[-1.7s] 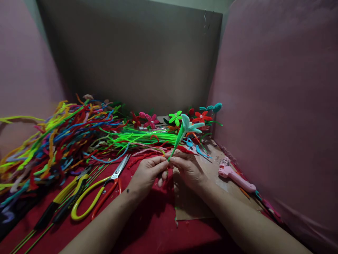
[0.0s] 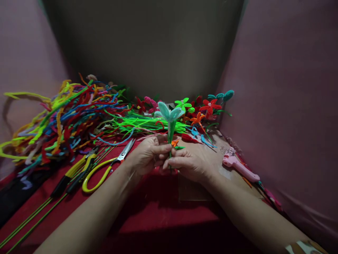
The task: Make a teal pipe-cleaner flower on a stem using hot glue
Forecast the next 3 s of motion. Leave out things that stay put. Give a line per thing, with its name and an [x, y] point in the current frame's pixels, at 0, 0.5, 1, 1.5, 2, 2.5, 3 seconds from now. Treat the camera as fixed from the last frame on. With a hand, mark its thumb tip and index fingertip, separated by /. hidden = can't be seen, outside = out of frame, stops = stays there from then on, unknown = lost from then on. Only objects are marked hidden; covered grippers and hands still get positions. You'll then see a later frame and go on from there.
teal pipe-cleaner flower with green stem and leaf: [171, 125] [160, 127] [164, 120] [167, 123] [163, 121] stops
left hand: [175, 147]/[175, 141] [174, 151]/[174, 149] [173, 143]/[167, 150] [172, 143]/[174, 144] [174, 148]/[171, 151] [173, 145]/[170, 150] [168, 141]/[173, 141]
right hand: [168, 163]/[162, 169] [166, 162]/[159, 169] [168, 158]/[161, 165] [168, 161]/[162, 169] [167, 160]/[160, 169] [169, 152]/[157, 161] [170, 159]/[166, 165]

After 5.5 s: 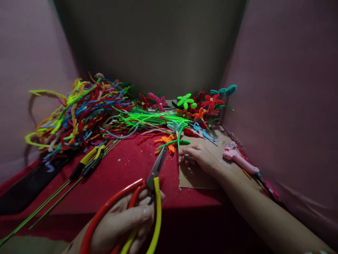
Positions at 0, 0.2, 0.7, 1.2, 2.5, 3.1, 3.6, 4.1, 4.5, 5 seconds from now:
teal pipe-cleaner flower with green stem and leaf: [178, 133] [177, 133] [178, 133] [179, 131] [178, 132] [166, 132] [165, 128] [164, 121] [159, 118] [174, 112]
scissors with red and yellow handles: [144, 198] [151, 201] [161, 197] [166, 191] [165, 191] [143, 178] [124, 153] [123, 159] stops
left hand: [152, 208]/[161, 201] [164, 219]/[169, 233] [172, 209]/[178, 225] [178, 201]/[182, 215] [175, 195]/[175, 211] [154, 183]/[153, 183] [139, 153]/[139, 152] [181, 152]/[180, 156] [181, 151]/[179, 153] [174, 144]/[177, 144]
right hand: [184, 150]/[181, 159] [182, 151]/[179, 158] [181, 150]/[178, 157] [180, 149]/[179, 159] [182, 154]/[181, 165] [181, 157]/[181, 165] [183, 156]/[182, 163] [183, 159]/[182, 166] [182, 157]/[180, 163] [195, 137]/[191, 143]

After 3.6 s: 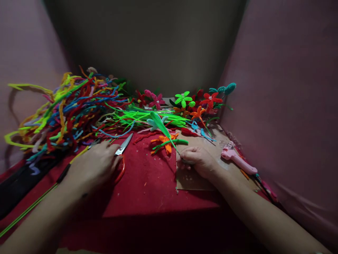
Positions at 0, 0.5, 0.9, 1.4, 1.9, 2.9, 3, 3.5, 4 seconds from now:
teal pipe-cleaner flower with green stem and leaf: [162, 127] [161, 120] [156, 117] [172, 110] [194, 128] [206, 135] stops
scissors with red and yellow handles: [117, 155] [113, 160] stops
small white thread spool with holes: [185, 164] [189, 166] hidden hidden hidden hidden hidden hidden [196, 167]
left hand: [134, 154]/[134, 152] [179, 153]/[178, 157] [179, 151]/[176, 154] [172, 144]/[175, 144] [177, 149]/[178, 150] [183, 146]/[185, 148] [186, 149]/[189, 149] [182, 148]/[182, 151] [175, 151]/[177, 155]
right hand: [181, 157]/[179, 164] [181, 160]/[180, 168] [180, 158]/[177, 165] [194, 137]/[189, 143] [194, 138]/[187, 142] [194, 136]/[182, 142] [194, 137]/[182, 141] [195, 149]/[189, 152] [195, 175]/[192, 165]

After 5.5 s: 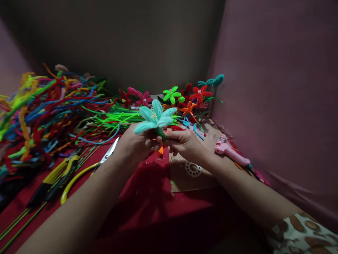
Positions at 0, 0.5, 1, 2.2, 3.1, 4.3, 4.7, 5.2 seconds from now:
teal pipe-cleaner flower with green stem and leaf: [158, 124] [166, 118] [167, 117] [170, 120] [175, 118] [161, 137] [164, 127] [162, 129]
left hand: [160, 126]/[162, 126] [147, 119]/[146, 117] [164, 135]/[166, 133] [144, 122]/[144, 108] [144, 129]/[142, 118] [163, 137]/[158, 140] [146, 124]/[162, 143] [167, 139]/[166, 151]
right hand: [163, 142]/[158, 144] [164, 141]/[167, 147] [165, 144]/[167, 148] [167, 141]/[166, 145] [167, 139]/[170, 146] [168, 146]/[162, 152] [175, 136]/[170, 142] [170, 143]/[164, 146]

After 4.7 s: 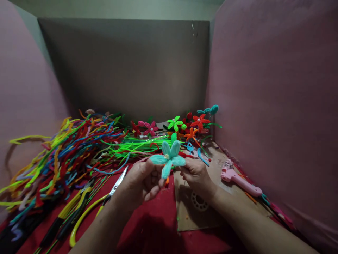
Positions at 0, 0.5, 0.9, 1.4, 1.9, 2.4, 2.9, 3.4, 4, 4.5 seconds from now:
teal pipe-cleaner flower with green stem and leaf: [169, 159] [167, 160] [169, 161] [175, 159] [171, 160] [172, 160] [169, 168] [169, 158] [175, 172] [173, 173]
left hand: [153, 161]/[167, 175] [172, 171]/[172, 184] [167, 169]/[167, 179] [167, 170]/[169, 179] [183, 183]/[185, 184] [181, 184]/[186, 184] [161, 155]/[162, 157] [160, 161]/[160, 163] [169, 164]/[171, 172] [168, 172]/[167, 179]
right hand: [180, 166]/[176, 172] [175, 173]/[170, 176] [178, 171]/[173, 178] [176, 175]/[174, 182] [177, 173]/[177, 182] [175, 175]/[169, 179] [177, 180]/[171, 186] [173, 177]/[165, 168] [178, 171]/[173, 169] [176, 174]/[171, 177]

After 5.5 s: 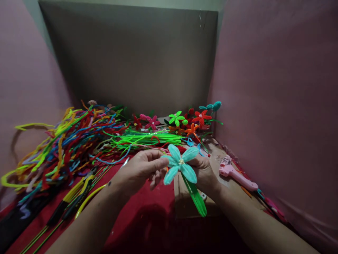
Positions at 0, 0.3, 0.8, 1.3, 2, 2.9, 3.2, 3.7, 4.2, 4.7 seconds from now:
teal pipe-cleaner flower with green stem and leaf: [182, 166] [177, 163] [176, 164] [175, 159] [174, 160] [173, 164] [172, 166] [169, 163] [173, 165] [174, 166]
left hand: [170, 160]/[170, 167] [172, 167]/[171, 175] [174, 168]/[174, 171] [166, 153]/[167, 169] [163, 160]/[170, 158] [166, 167]/[169, 168] [164, 168]/[169, 167] [163, 168]/[168, 165] [168, 174]/[173, 168] [169, 172]/[174, 160]
right hand: [177, 167]/[174, 165] [176, 170]/[170, 167] [176, 166]/[172, 167] [175, 160]/[167, 166] [173, 159]/[162, 164] [170, 164]/[163, 180] [169, 165]/[162, 180] [169, 165]/[156, 173] [170, 169]/[162, 183] [169, 171]/[164, 182]

